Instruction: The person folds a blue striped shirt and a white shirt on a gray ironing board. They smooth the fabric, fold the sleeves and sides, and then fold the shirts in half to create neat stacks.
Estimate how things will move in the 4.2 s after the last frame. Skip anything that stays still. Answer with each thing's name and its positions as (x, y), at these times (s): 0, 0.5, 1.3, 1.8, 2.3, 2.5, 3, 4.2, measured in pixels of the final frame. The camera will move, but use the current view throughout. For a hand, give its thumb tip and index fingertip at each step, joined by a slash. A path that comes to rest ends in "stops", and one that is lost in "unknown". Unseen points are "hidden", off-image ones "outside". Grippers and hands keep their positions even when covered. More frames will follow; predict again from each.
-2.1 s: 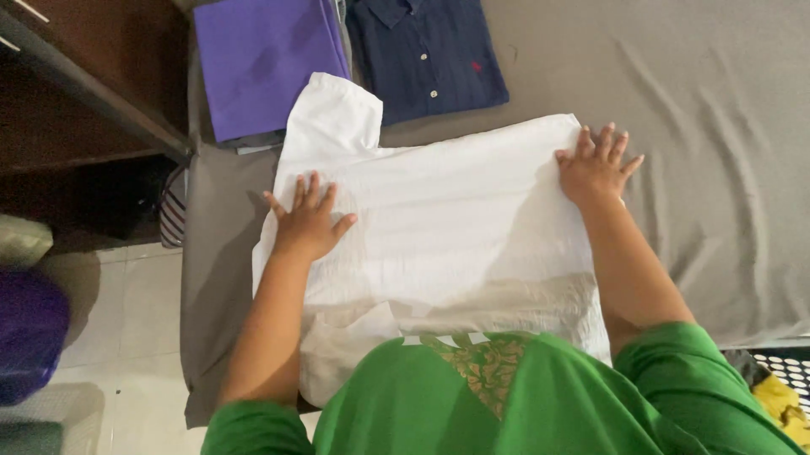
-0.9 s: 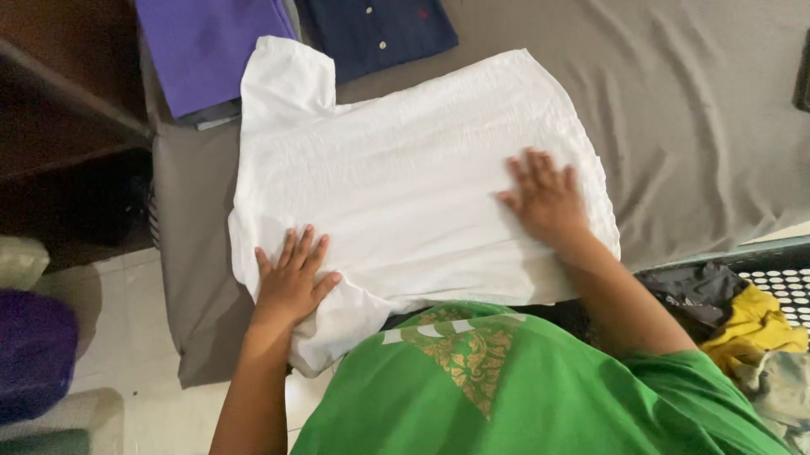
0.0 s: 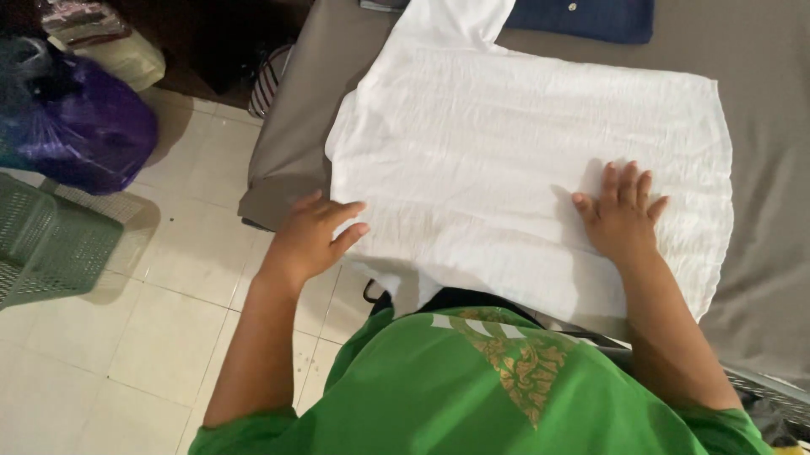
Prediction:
left hand: (361, 230)/(363, 208) (439, 235)/(442, 194) (373, 223)/(364, 182) (361, 205)/(349, 164) (424, 192)/(426, 153) (411, 173)/(405, 142) (452, 137)/(446, 100) (496, 159)/(496, 122)
right hand: (578, 196)/(611, 169) (527, 238)/(556, 199) (571, 260)/(599, 227) (676, 257)/(746, 264) (576, 213)/(597, 179) (693, 208)/(732, 197) (568, 147)/(582, 118) (611, 150)/(644, 128)

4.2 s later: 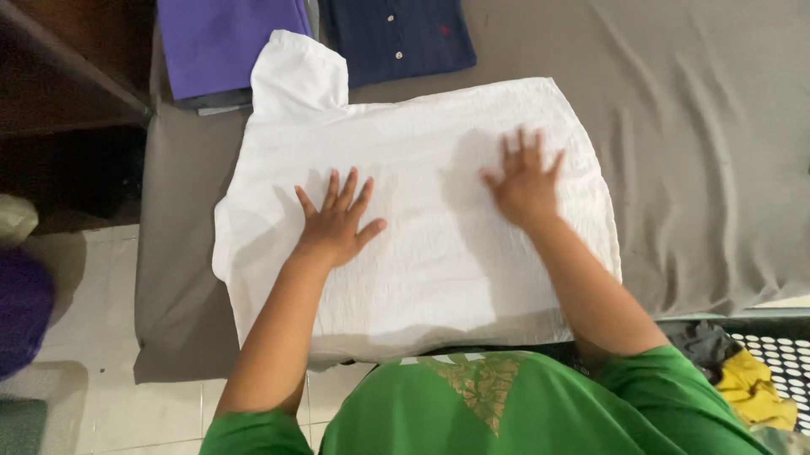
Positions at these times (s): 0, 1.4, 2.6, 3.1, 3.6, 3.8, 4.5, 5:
white short-sleeved shirt: (411, 221) (411, 221) (409, 232) (408, 243) (406, 238) (404, 233) (397, 198) (398, 187)
left hand: (384, 221)/(371, 183) (264, 327)/(252, 289) (294, 386)/(302, 375) (248, 377)/(245, 392) (232, 356)/(244, 352) (228, 339)/(239, 334) (217, 243)/(225, 239) (246, 190)/(255, 167)
right hand: (483, 172)/(504, 141) (576, 274)/(597, 245) (576, 335)/(605, 288) (580, 325)/(602, 303) (612, 310)/(623, 278) (626, 289)/(630, 284) (591, 215)/(596, 208) (575, 199)/(584, 175)

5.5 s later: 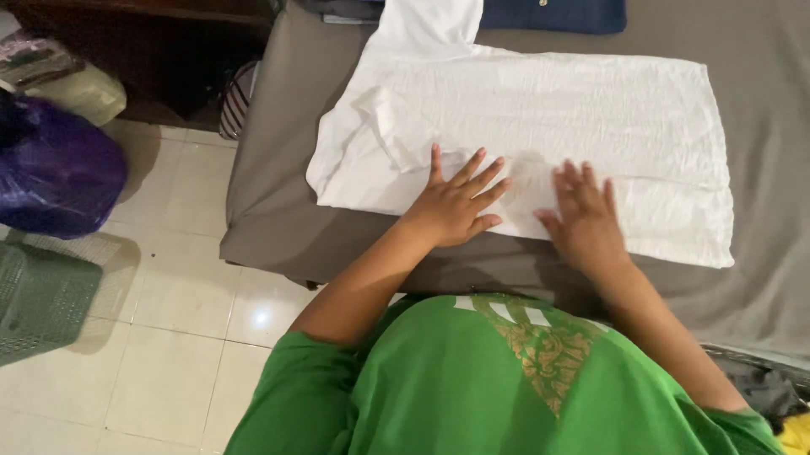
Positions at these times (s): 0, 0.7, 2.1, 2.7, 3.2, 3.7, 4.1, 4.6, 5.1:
left hand: (500, 221)/(510, 183) (362, 211)/(355, 169) (356, 211)/(348, 181) (357, 212)/(351, 182) (360, 212)/(351, 178) (369, 216)/(373, 180) (354, 229)/(340, 185) (342, 220)/(333, 184) (348, 218)/(337, 186)
right hand: (537, 212)/(557, 172) (690, 210)/(738, 195) (666, 230)/(705, 216) (540, 214)/(551, 180) (703, 225)/(736, 214) (681, 236)/(713, 207) (694, 230)/(717, 208) (696, 223)/(718, 208) (699, 224)/(727, 208)

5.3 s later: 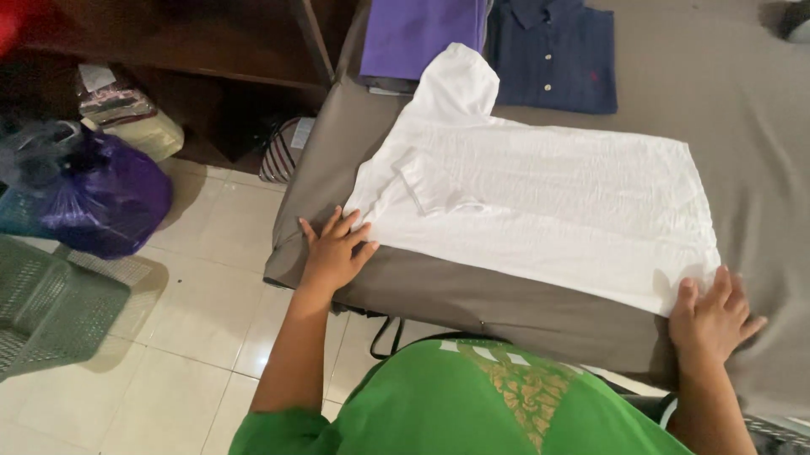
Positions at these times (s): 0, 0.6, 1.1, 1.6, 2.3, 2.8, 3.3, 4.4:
left hand: (374, 244)/(371, 229) (410, 165)/(405, 153) (415, 158)/(409, 153) (417, 201)/(419, 186) (445, 171)/(446, 150) (423, 111)/(412, 95) (432, 94)/(425, 104) (395, 187)/(401, 177)
right hand: (689, 283)/(723, 270) (457, 235)/(452, 221) (450, 209)/(448, 206) (457, 233)/(450, 212) (569, 178)/(573, 155) (672, 161)/(660, 126) (674, 162)/(670, 153) (674, 232)/(668, 226)

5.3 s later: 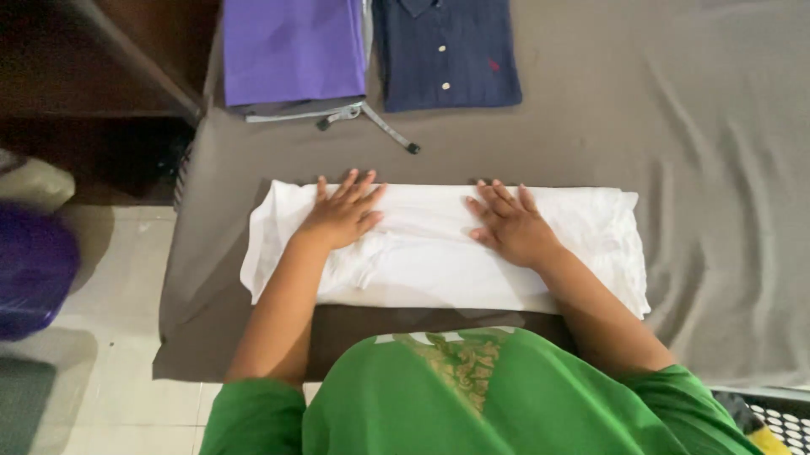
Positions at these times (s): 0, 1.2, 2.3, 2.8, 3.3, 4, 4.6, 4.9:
white short-sleeved shirt: (443, 246) (443, 246) (452, 259) (456, 251) (469, 243) (450, 243) stops
left hand: (378, 214)/(383, 190) (303, 181)/(295, 158) (305, 306)/(290, 291) (302, 294)/(300, 277) (300, 243)/(285, 206) (375, 248)/(353, 202) (406, 253)/(406, 213) (411, 271)/(411, 227)
right hand: (471, 234)/(471, 201) (570, 203)/(598, 166) (352, 255)/(333, 218) (381, 282)/(365, 273) (387, 233)/(379, 214) (519, 220)/(532, 185) (622, 224)/(673, 225) (601, 230)/(651, 243)

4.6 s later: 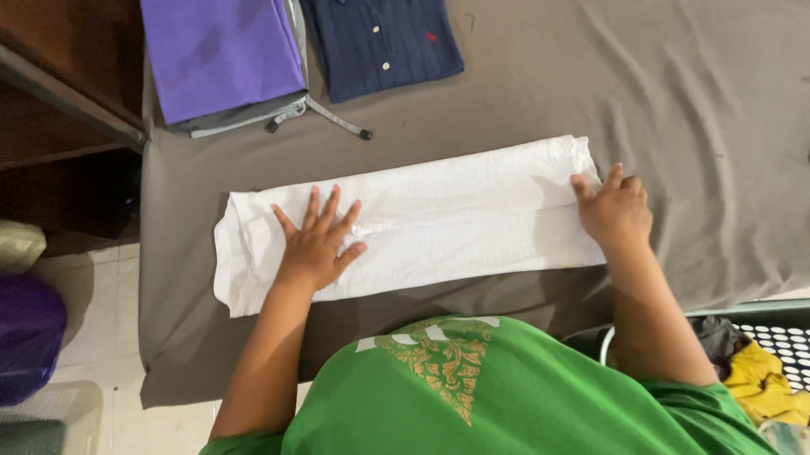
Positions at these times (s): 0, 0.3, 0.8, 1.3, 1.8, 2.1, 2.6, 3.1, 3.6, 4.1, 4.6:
white short-sleeved shirt: (411, 225) (410, 227) (409, 229) (409, 227) (357, 241) (358, 239) (334, 242) (332, 241) (412, 224) stops
left hand: (365, 244)/(360, 205) (374, 261)/(369, 218) (370, 258)/(368, 220) (368, 254)/(363, 220) (321, 212)/(379, 191) (343, 208)/(366, 203) (232, 238)/(247, 231) (240, 248)/(232, 223) (351, 249)/(345, 209) (346, 254)/(343, 245) (346, 244)/(343, 235)
right hand: (572, 178)/(622, 170) (554, 188)/(605, 191) (558, 191)/(573, 200) (563, 176)/(564, 178) (371, 223)/(376, 205) (456, 183)/(458, 174) (440, 200)/(446, 191) (390, 236)/(390, 197) (498, 205)/(497, 163) (455, 209)/(454, 180) (447, 218)/(446, 192)

